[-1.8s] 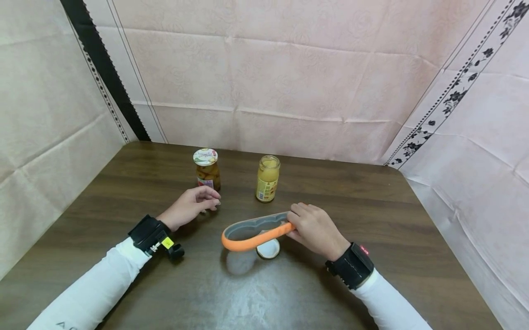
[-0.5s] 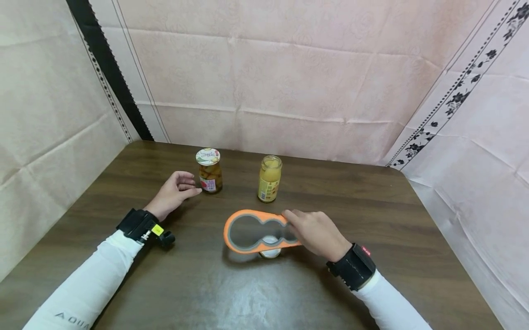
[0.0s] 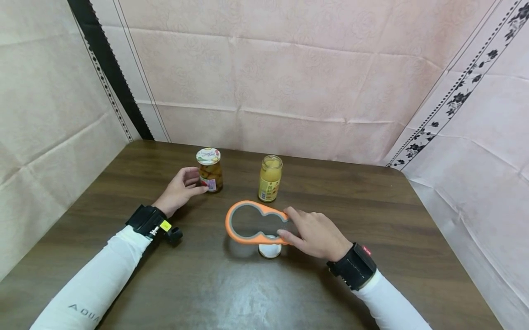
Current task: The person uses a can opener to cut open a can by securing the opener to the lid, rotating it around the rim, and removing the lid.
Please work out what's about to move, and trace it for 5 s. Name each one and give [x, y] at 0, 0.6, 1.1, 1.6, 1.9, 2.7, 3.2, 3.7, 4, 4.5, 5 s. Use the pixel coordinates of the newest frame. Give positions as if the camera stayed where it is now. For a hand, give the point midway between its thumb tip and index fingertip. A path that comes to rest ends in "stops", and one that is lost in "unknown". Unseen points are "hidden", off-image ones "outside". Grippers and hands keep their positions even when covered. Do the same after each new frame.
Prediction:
orange and gray jar opener: [264, 225] [262, 229] [260, 234] [261, 234] [261, 235] [261, 237] stops
glass jar of brown pickles: [211, 176] [211, 175] [211, 173] [211, 174] [213, 175] [215, 177] [217, 178] [220, 181] [222, 183] [226, 188] [228, 193]
white jar lid with colorful print: [208, 156] [209, 156] [208, 155] [209, 155] [211, 158] [213, 160] [215, 161] [219, 164] [220, 166] [225, 171] [227, 175]
left hand: [200, 178] [205, 175] [209, 173] [213, 173] [215, 175] [220, 175] [222, 175] [225, 180] [227, 182] [231, 188] [233, 192]

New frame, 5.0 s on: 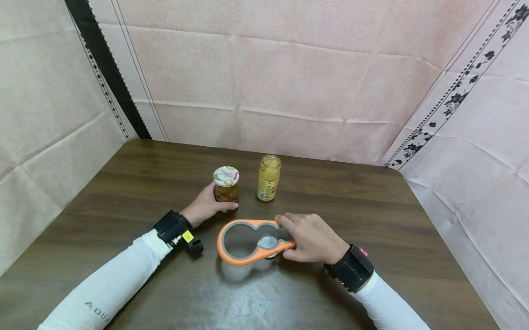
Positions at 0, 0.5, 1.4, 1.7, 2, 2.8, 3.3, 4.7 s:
orange and gray jar opener: [258, 240] [257, 240] [256, 241] [256, 241] [256, 242] [254, 243] [252, 245] [248, 233]
glass jar of brown pickles: [226, 192] [228, 198] [230, 206] [232, 209] [231, 211] [233, 218] [233, 221] [236, 229]
white jar lid with colorful print: [226, 175] [226, 180] [230, 189] [231, 190] [231, 193] [232, 201] [232, 205] [236, 211]
left hand: [232, 192] [232, 197] [236, 205] [236, 206] [237, 208] [240, 219] [240, 223] [255, 236]

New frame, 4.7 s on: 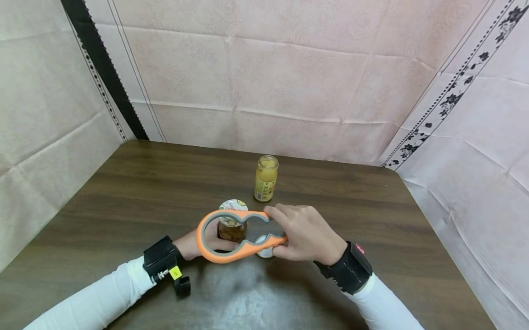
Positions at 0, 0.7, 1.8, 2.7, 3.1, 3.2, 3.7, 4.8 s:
orange and gray jar opener: [245, 233] [237, 222] [233, 215] stops
right hand: [267, 228] [261, 218] [253, 205] [251, 196] stops

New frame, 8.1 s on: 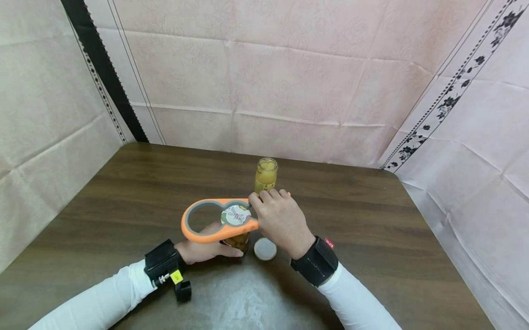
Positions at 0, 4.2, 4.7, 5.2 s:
right hand: [256, 203] [246, 200] [246, 196] [246, 195]

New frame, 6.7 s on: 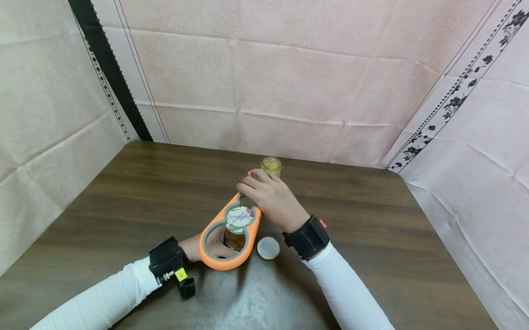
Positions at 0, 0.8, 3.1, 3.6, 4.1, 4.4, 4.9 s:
orange and gray jar opener: [236, 225] [237, 226] [237, 219] [238, 216] [242, 210] [246, 202] [255, 192]
white jar lid with colorful print: [240, 217] [240, 218] [241, 210] [245, 209] [249, 206] [252, 199] [262, 201]
right hand: [244, 192] [240, 191] [246, 186] [250, 194] [254, 197] [265, 192] [273, 194]

